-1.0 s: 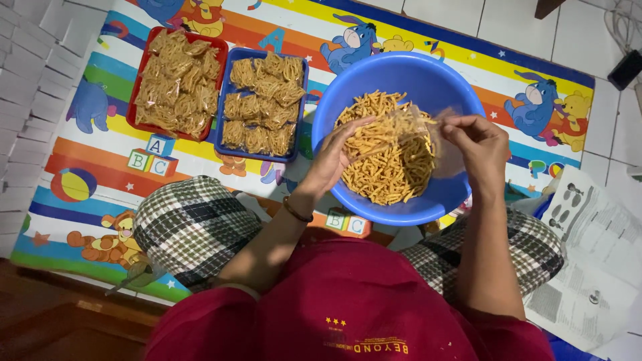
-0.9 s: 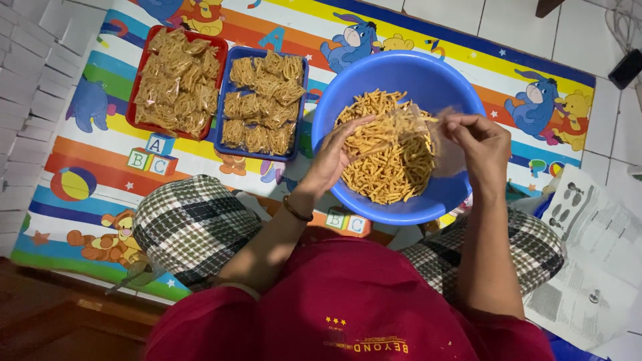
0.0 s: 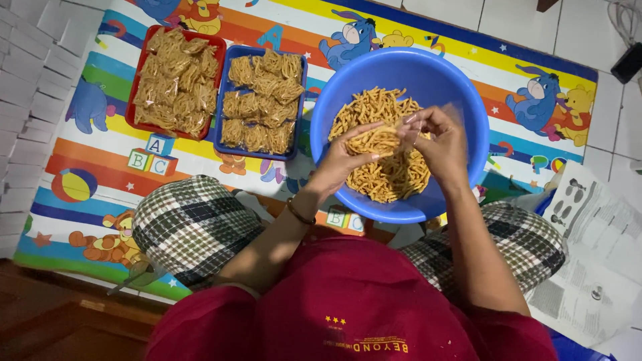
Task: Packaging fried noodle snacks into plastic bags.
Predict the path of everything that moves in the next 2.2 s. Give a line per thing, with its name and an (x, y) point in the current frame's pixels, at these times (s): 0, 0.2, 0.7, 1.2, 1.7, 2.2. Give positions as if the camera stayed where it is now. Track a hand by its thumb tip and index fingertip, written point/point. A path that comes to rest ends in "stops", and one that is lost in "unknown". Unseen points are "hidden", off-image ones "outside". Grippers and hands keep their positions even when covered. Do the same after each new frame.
clear plastic bag of fried noodles: (379, 138) (375, 137) (378, 128) (364, 114) (376, 132) (377, 138)
fried noodle stick: hidden hidden hidden (389, 157) (430, 107) (401, 127)
left hand: (379, 158)/(377, 121) (376, 153)/(375, 120) (369, 140)/(367, 116) (336, 111)/(354, 105) (343, 116)/(368, 115) (353, 124)/(375, 121)
right hand: (396, 132)/(409, 118) (397, 133)/(402, 123) (410, 139)/(416, 135) (396, 163)/(393, 156) (435, 111)/(441, 102) (397, 133)/(401, 125)

